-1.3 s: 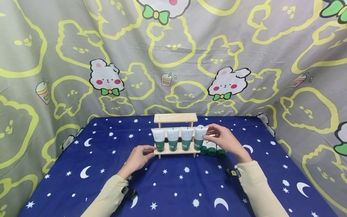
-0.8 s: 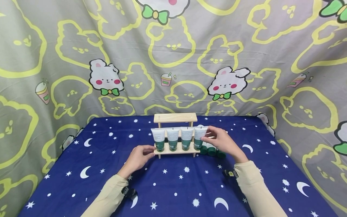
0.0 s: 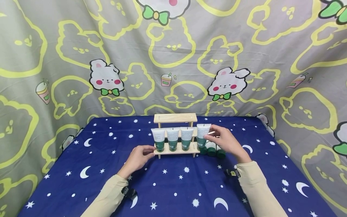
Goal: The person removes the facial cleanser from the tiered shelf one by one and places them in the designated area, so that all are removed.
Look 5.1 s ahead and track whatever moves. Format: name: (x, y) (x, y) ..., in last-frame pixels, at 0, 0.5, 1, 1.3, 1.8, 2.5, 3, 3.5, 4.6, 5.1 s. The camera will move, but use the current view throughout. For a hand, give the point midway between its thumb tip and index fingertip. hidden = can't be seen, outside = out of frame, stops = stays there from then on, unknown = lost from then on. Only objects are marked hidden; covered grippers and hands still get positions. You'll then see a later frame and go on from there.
white and green cleanser tube: (203, 135) (215, 127) (231, 130) (236, 134) (237, 140) (233, 144) (231, 144) stops
right hand: (207, 137) (220, 127) (237, 128) (243, 132) (243, 136) (239, 140) (236, 141) (235, 142) (232, 132) (227, 129)

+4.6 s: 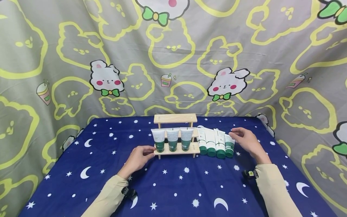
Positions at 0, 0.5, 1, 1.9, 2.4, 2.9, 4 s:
white and green cleanser tube: (187, 139) (187, 139) (187, 139) (187, 139) (187, 139) (186, 138) (196, 133)
right hand: (232, 132) (226, 129) (217, 129) (197, 133) (191, 137) (189, 140) (199, 134)

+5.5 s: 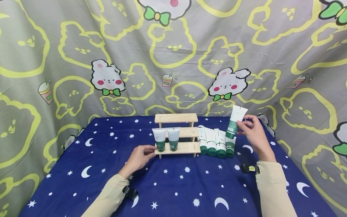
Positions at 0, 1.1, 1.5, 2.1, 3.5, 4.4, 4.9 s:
white and green cleanser tube: (235, 121) (241, 139) (240, 144) (239, 148) stops
right hand: (242, 120) (248, 135) (247, 140) (246, 145) (239, 132) (215, 124) (195, 131)

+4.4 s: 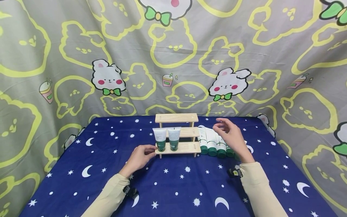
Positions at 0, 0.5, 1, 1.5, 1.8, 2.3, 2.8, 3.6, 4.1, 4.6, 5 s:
white and green cleanser tube: (174, 139) (174, 139) (174, 139) (174, 139) (174, 138) (176, 139) (189, 134) (227, 130) (242, 134) (251, 143) (252, 147)
right hand: (216, 124) (195, 131) (182, 137) (176, 140) (175, 140) (177, 140) (191, 134) (233, 131) (248, 136) (257, 143) (259, 147)

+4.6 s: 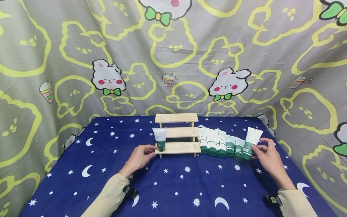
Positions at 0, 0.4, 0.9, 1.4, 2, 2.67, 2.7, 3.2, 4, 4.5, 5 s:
white and green cleanser tube: (251, 143) (252, 147) (250, 149) (248, 151) stops
right hand: (257, 143) (259, 147) (257, 148) (255, 150) (253, 150) (241, 142) (240, 141) (225, 133) (201, 130) (185, 133) (172, 138)

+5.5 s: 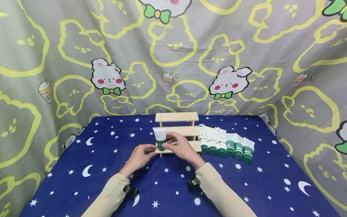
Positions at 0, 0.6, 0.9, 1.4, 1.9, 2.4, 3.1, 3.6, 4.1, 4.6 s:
white and green cleanser tube: (160, 139) (161, 139) (163, 138) (178, 135) (194, 134) (214, 131) (240, 136) (254, 140) (259, 147) hidden
right hand: (163, 140) (162, 138) (164, 137) (179, 135) (195, 134) (216, 134) (246, 135) (261, 139) (267, 145) unknown

